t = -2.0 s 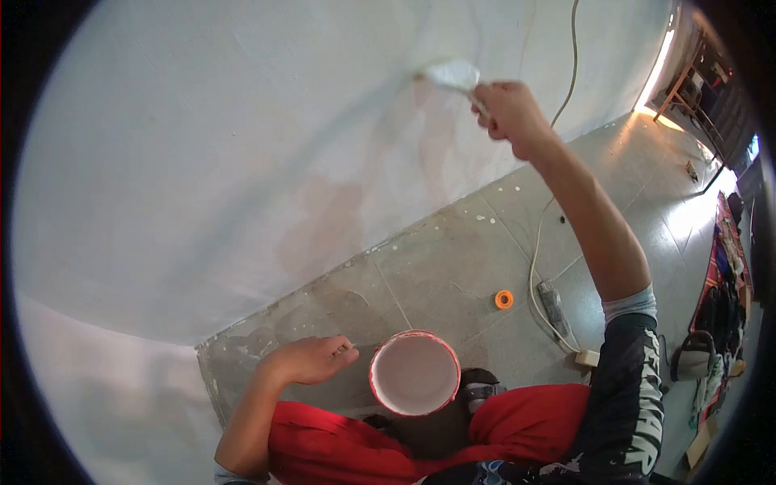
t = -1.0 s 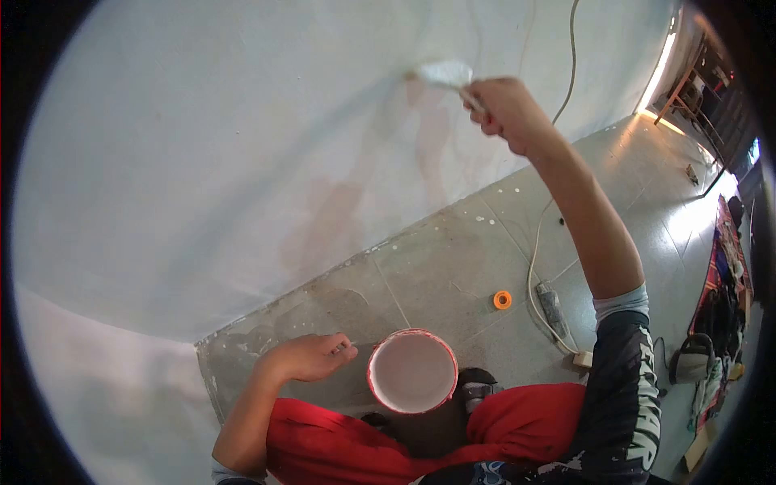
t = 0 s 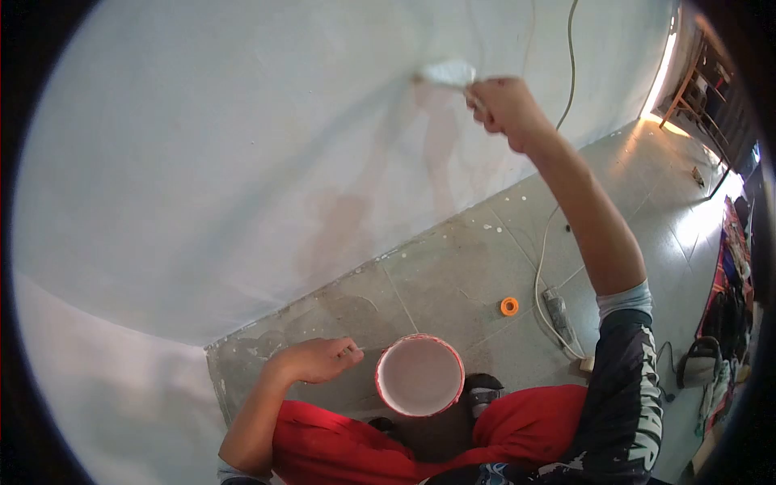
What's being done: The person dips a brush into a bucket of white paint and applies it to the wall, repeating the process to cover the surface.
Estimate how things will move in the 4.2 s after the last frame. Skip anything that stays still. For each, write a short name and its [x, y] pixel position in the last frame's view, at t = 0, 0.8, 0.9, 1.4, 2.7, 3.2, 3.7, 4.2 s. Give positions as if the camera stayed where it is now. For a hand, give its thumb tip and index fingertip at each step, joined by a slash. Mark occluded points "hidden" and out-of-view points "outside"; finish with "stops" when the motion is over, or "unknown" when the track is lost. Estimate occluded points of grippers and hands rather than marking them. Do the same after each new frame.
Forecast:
white paintbrush: [457, 76] [490, 93] [495, 64] [492, 168] [496, 48] [471, 198] [406, 359] [413, 377]
left hand: [358, 353]/[352, 351] [360, 352]/[350, 349] [359, 351]/[351, 350] [358, 352]/[351, 348] [356, 353]/[348, 352] [349, 356]/[338, 351] [337, 362]/[327, 357] [336, 363]/[323, 365]
right hand: [469, 84]/[476, 98] [500, 95]/[508, 109] [511, 70]/[511, 83] [500, 166]/[503, 174] [509, 61]/[508, 70] [484, 200]/[484, 213] [422, 352]/[427, 341] [431, 375]/[432, 374]

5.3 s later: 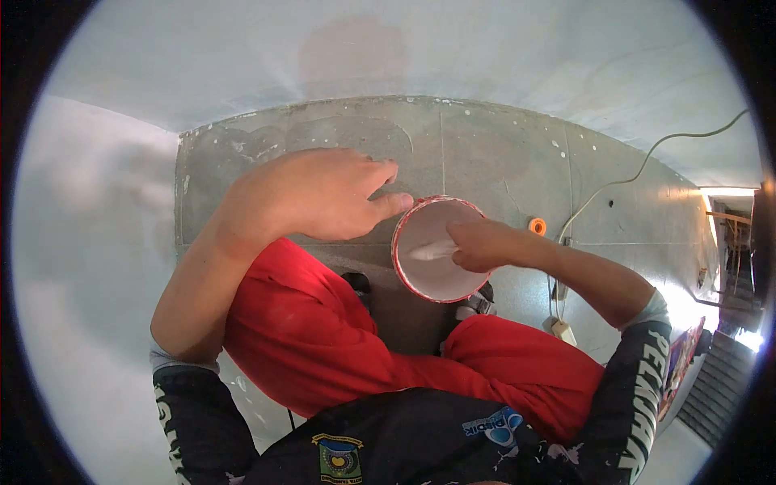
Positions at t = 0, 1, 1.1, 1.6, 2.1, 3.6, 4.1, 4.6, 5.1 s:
white paintbrush: [441, 250] [506, 254] [508, 248] [586, 153] [543, 143] [529, 129] [530, 131] [537, 120] [544, 113]
left hand: [397, 197]/[372, 183] [421, 192]/[398, 180] [425, 191]/[399, 176] [426, 188]/[399, 175] [359, 202]/[334, 198] [303, 197]/[284, 197] [302, 196]/[286, 198] [303, 201]/[285, 201] [307, 206]/[287, 199]
right hand: [457, 248]/[458, 236] [529, 250]/[523, 278] [532, 245]/[525, 271] [604, 170]/[595, 178] [548, 153]/[544, 159] [532, 137]/[528, 142] [535, 141]/[530, 145] [541, 134]/[535, 137] [546, 123]/[541, 128]

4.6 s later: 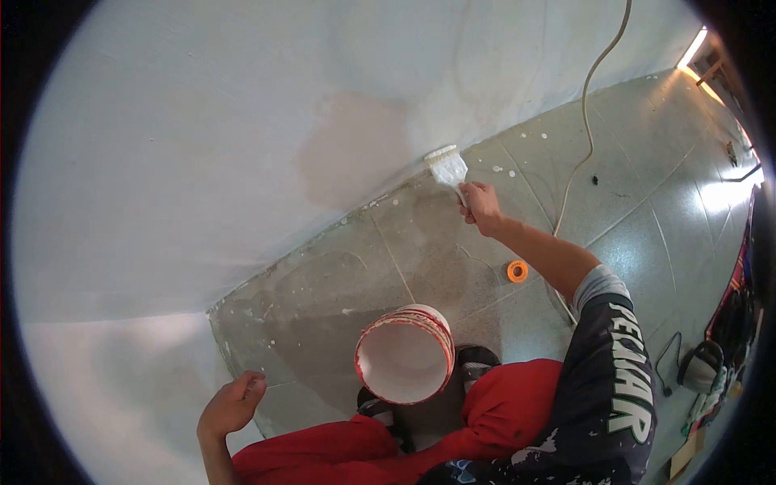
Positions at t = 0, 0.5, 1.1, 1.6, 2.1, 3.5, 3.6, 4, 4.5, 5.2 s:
white paintbrush: [451, 171] [447, 163] [451, 152] [453, 123] [449, 113] [465, 173] [477, 171] [492, 64] [481, 125] [494, 17]
left hand: [262, 381]/[259, 377] [262, 386]/[258, 378] [267, 381]/[264, 376] [264, 391]/[263, 384] [269, 383]/[266, 379] [270, 383]/[267, 378] [267, 385]/[265, 379] [273, 377]/[271, 373] [280, 365]/[276, 360] [286, 358]/[280, 354]
right hand: [461, 182]/[460, 188] [455, 172]/[455, 179] [462, 163]/[462, 175] [463, 136]/[463, 147] [461, 129]/[460, 145] [472, 181]/[474, 192] [482, 178]/[484, 188] [510, 74]/[512, 97] [489, 140]/[491, 156] [511, 41]/[503, 64]

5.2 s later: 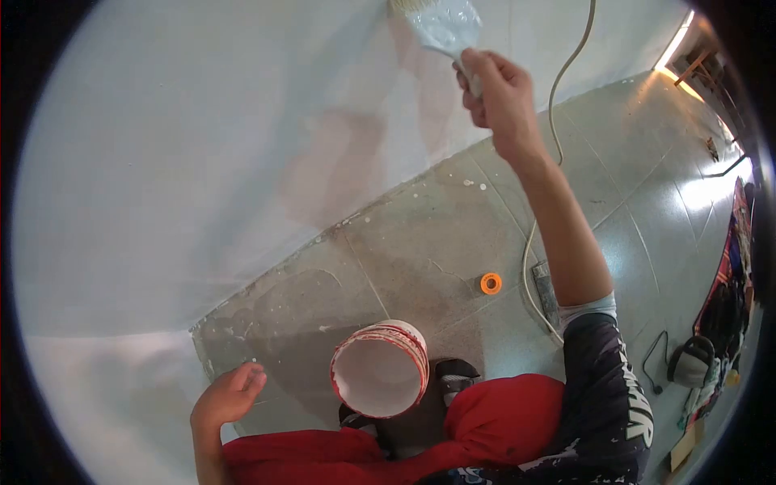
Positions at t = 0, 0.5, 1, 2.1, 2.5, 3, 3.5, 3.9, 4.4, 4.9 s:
white paintbrush: [450, 33] [453, 181] [444, 169] [447, 168] [449, 171] [450, 162] [437, 169] [448, 0] [458, 175] [382, 230]
left hand: [262, 374]/[257, 370] [257, 382]/[253, 377] [255, 384]/[252, 380] [254, 389]/[250, 383] [252, 389]/[248, 384] [253, 390]/[247, 383] [253, 386]/[249, 378] [260, 379]/[255, 371] [256, 390]/[252, 379] [285, 382]/[278, 363]
right hand: [466, 56]/[460, 80] [461, 186]/[464, 198] [450, 174]/[453, 186] [454, 176]/[457, 187] [456, 178]/[457, 188] [456, 172]/[456, 184] [443, 174]/[446, 185] [472, 18]/[472, 48] [469, 177]/[474, 190] [416, 237]/[414, 233]

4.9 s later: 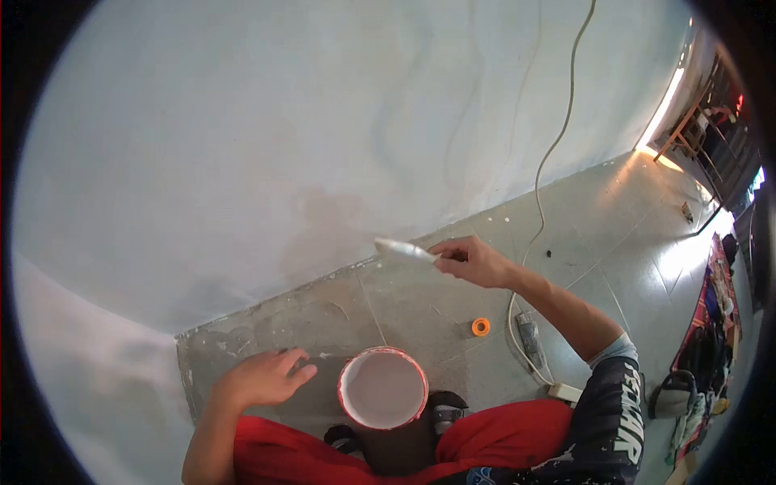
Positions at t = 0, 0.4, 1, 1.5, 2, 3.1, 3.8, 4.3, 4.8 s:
white paintbrush: [415, 252] [387, 359] [372, 385] [372, 384] [378, 391] [416, 370] [448, 257] [487, 224] [493, 183]
left hand: [311, 367]/[300, 356] [305, 367]/[293, 357] [304, 380]/[294, 370] unknown
right hand: [441, 258]/[436, 258] [423, 356]/[399, 348] [391, 387]/[382, 385] [391, 388]/[382, 385] [397, 391]/[397, 391] [429, 360]/[432, 380] [468, 259]/[460, 275] [493, 229]/[492, 240] [502, 195]/[500, 206]

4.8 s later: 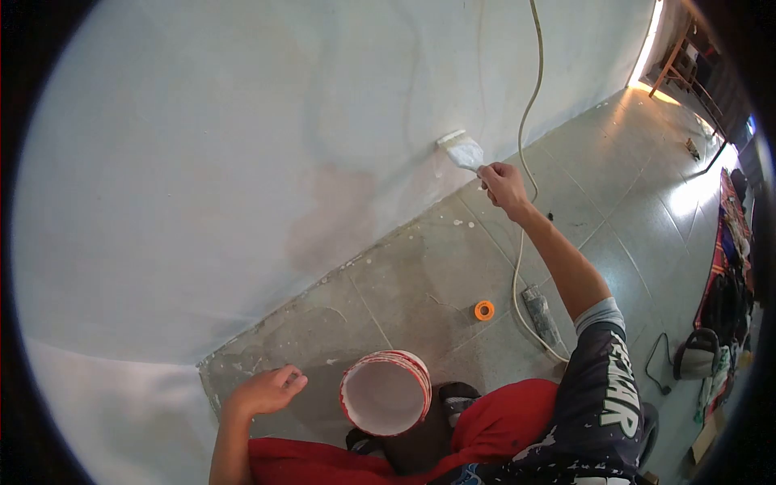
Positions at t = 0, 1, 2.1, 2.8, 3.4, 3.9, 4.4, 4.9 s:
white paintbrush: [468, 155] [468, 182] [455, 207] [447, 214] [464, 178] [467, 111] [458, 162] [473, 13]
left hand: [305, 377]/[297, 375] [297, 377]/[290, 375] [289, 379]/[284, 375] [289, 381]/[284, 378] [293, 377]/[288, 374] stops
right hand: [480, 168]/[481, 179] [477, 191]/[476, 201] [462, 213]/[464, 221] [457, 221]/[461, 227] [475, 187]/[475, 200] [478, 119]/[485, 139] [466, 169]/[471, 179] [491, 27]/[499, 45]

